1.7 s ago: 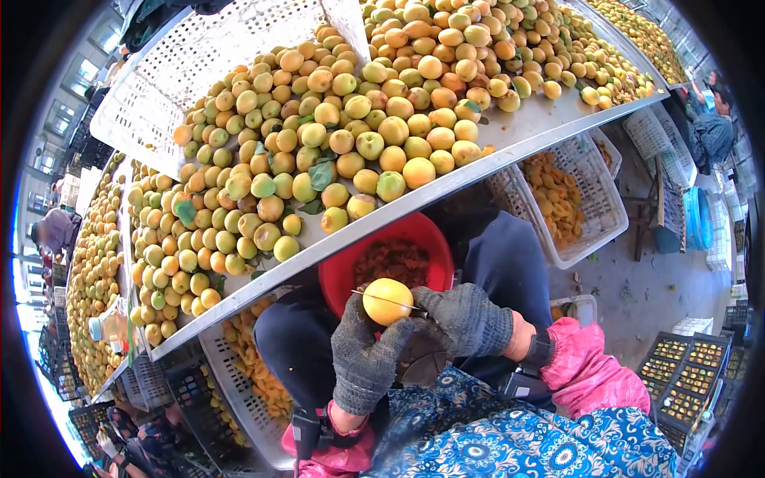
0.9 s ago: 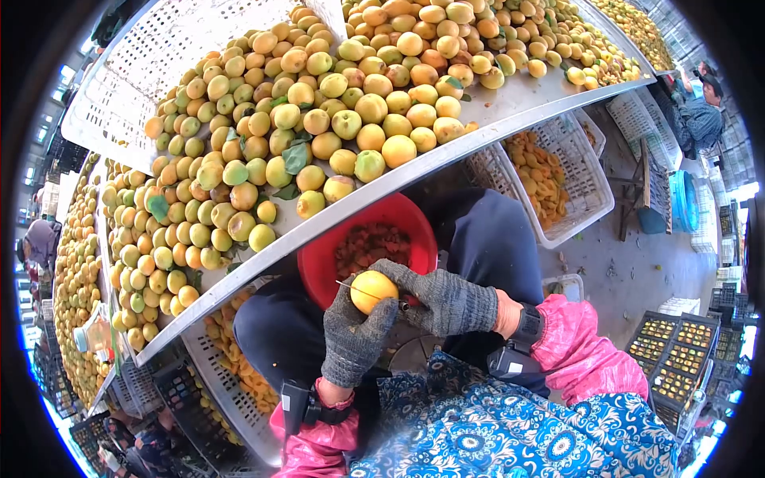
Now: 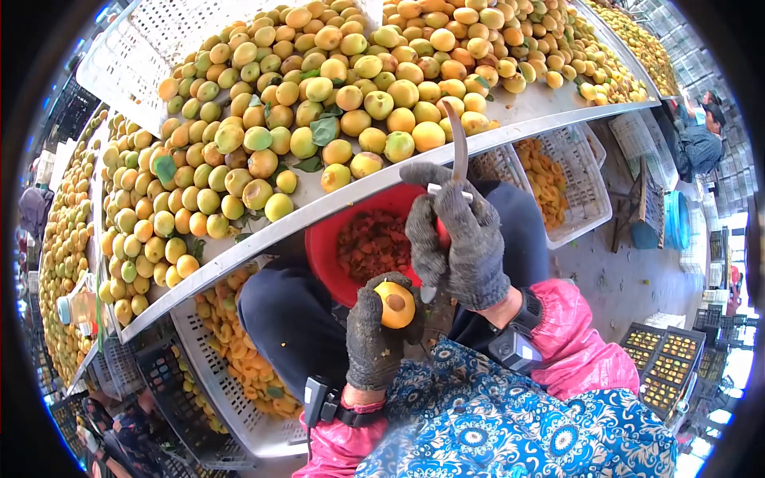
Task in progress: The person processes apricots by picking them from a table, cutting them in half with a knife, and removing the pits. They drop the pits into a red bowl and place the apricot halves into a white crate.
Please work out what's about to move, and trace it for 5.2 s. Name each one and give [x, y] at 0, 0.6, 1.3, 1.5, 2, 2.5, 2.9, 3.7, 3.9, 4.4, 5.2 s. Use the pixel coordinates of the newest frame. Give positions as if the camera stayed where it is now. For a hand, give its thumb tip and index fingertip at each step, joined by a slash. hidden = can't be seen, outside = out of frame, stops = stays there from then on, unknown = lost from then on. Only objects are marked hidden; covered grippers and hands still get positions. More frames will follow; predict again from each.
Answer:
curved knife with red handle: [454, 185] [402, 208] [395, 221] [480, 160] [415, 257] [442, 241] [445, 264] [562, 187] [553, 180] [553, 185] [564, 209]
yellow-orange apricot: [393, 305] [423, 313] [417, 277] [416, 267] [405, 268] [395, 269] [428, 306] hidden hidden hidden [320, 281]
left hand: [364, 291]/[397, 277] [447, 308]/[424, 273] [405, 257]/[409, 243] [386, 238]/[417, 244] [385, 246]/[407, 254] [362, 253]/[404, 251] [416, 281]/[435, 281] [357, 264]/[356, 261] [362, 270]/[362, 267] [370, 277]/[371, 276] [315, 283]/[317, 262]
right hand: [444, 185]/[405, 188] [383, 220]/[372, 229] [390, 240]/[383, 232] [469, 152]/[447, 173] [414, 282]/[414, 261] [432, 265]/[426, 243] [445, 287]/[439, 278] [532, 199]/[521, 195] [525, 198]/[515, 195] [526, 203]/[516, 200] [543, 215]/[525, 214]

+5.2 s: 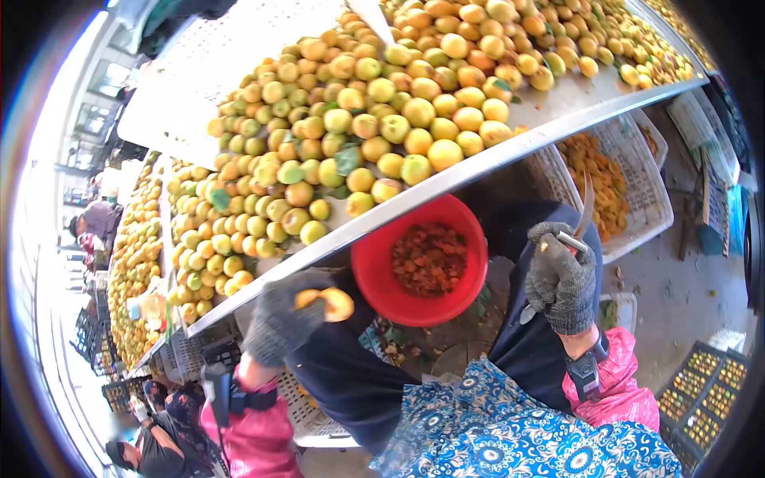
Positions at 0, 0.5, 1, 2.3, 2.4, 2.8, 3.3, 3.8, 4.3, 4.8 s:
curved knife with red handle: [578, 231] [501, 249] [498, 229] [399, 254] [411, 251] [457, 303] [447, 288] [446, 311] [428, 311] [432, 303]
yellow apricot: hidden hidden hidden [415, 276] [424, 276] [427, 304] [418, 276] [426, 297] stops
left hand: [322, 305]/[326, 287] [248, 283]/[240, 270] [288, 203]/[273, 201] [415, 288]/[414, 260] [423, 295]/[419, 258] [431, 328]/[422, 276] [428, 312]/[414, 259] [448, 314]/[422, 281] [440, 307]/[429, 289] [430, 310]/[428, 295]
right hand: [550, 240]/[533, 238] [486, 268]/[476, 261] [489, 237]/[479, 245] [432, 314]/[417, 287] [438, 318]/[421, 293] [460, 332]/[449, 312] [447, 312]/[443, 270] [448, 330]/[438, 270] [439, 323]/[429, 274] [430, 313]/[419, 279]

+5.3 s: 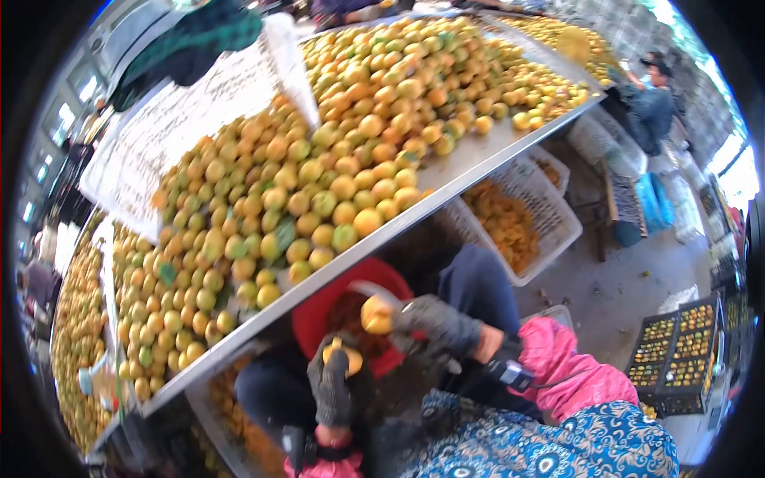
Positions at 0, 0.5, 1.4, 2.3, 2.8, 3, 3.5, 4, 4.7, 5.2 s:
curved knife with red handle: [392, 301] [394, 311] [378, 247] [386, 252] [400, 309] [408, 322] [383, 327] [409, 335] [345, 412] [336, 348]
yellow apricot: [359, 337] [374, 374] [407, 365] [391, 349] [378, 359] [386, 358] [397, 370] [384, 357] [358, 440] [229, 447]
left hand: [341, 352]/[353, 345] [343, 357]/[374, 351] [383, 333]/[402, 341] [400, 344]/[405, 342] [339, 347]/[378, 339] [346, 348]/[385, 337] [356, 348]/[401, 347] [345, 350]/[381, 339] [342, 420]/[366, 413] [236, 443]/[222, 433]
right hand: [394, 325]/[399, 343] [386, 335]/[376, 327] [364, 256]/[363, 270] [374, 251]/[368, 266] [388, 334]/[384, 324] [401, 349]/[398, 340] [390, 346]/[387, 339] [404, 359]/[399, 344] [360, 416]/[347, 405] [339, 363]/[341, 354]

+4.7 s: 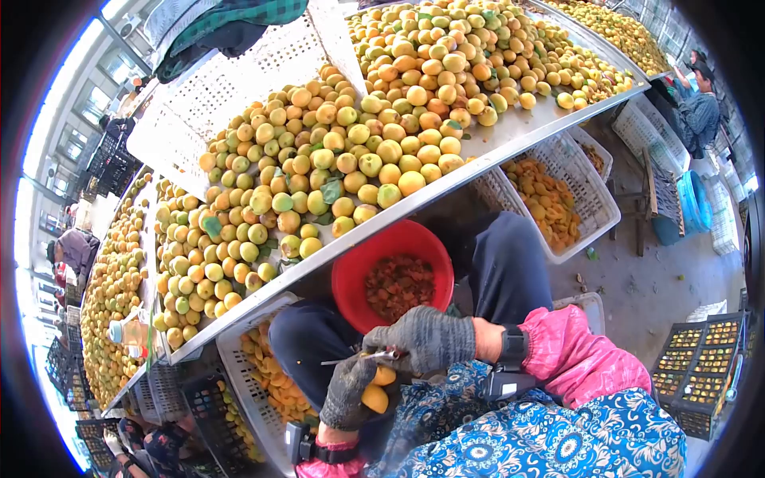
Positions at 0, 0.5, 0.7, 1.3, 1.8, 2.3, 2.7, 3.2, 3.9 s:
curved knife with red handle: [371, 357] [370, 294] [381, 257] [399, 225] [399, 223] [381, 223] [380, 213] [294, 205] [231, 331]
yellow apricot: [378, 387] [251, 388] hidden hidden hidden hidden hidden hidden hidden
yellow apricot: hidden hidden hidden hidden hidden [230, 207] [205, 289] [231, 386] [225, 360]
small green apricot: hidden hidden hidden hidden hidden [234, 233] [214, 309] [246, 402] [240, 378]
green apricot: [388, 196] [388, 196] [388, 196] [388, 196] [388, 196] [388, 196] [388, 196] [309, 214] [264, 316]
left hand: [366, 364]/[390, 362] [258, 385]/[246, 375] [242, 320]/[228, 306] [301, 218]/[291, 213] [334, 175]/[319, 157] [237, 212]/[237, 202] [190, 284]/[210, 285] [213, 386]/[237, 376] [214, 364]/[227, 342]
right hand: [384, 363]/[374, 351] [371, 309]/[374, 301] [377, 280]/[385, 275] [390, 242]/[389, 236] [387, 241]/[387, 237] [367, 241]/[367, 237] [363, 231]/[366, 225] [292, 220]/[297, 204] [239, 349]/[227, 325]

